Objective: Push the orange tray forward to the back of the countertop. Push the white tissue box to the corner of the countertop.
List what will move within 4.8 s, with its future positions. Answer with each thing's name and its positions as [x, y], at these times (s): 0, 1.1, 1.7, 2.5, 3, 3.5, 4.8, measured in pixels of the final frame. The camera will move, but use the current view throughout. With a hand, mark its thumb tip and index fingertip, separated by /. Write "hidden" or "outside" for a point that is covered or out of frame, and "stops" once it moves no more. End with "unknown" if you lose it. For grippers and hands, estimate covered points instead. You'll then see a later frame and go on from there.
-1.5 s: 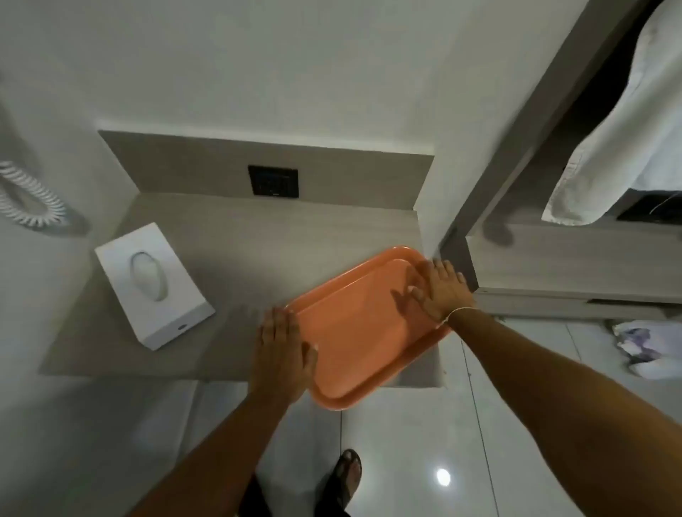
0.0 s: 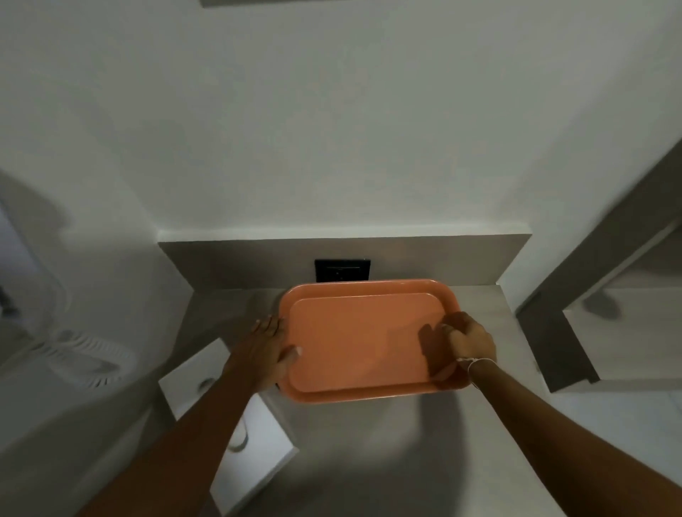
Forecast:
white tissue box: [226, 424] [226, 424] [226, 424] [218, 419] [205, 355] [208, 340] [193, 336]
left hand: [299, 345]/[284, 317] [362, 420]/[339, 375] [308, 413]/[277, 374] [215, 455]/[184, 425] [183, 375]/[173, 343] [184, 356]/[181, 326] [200, 470]/[179, 453]
right hand: [444, 327]/[444, 322] [404, 417]/[414, 375] [355, 402]/[358, 357] [241, 424]/[239, 385] [213, 365]/[229, 330] [210, 351]/[230, 324] [218, 425]/[215, 384]

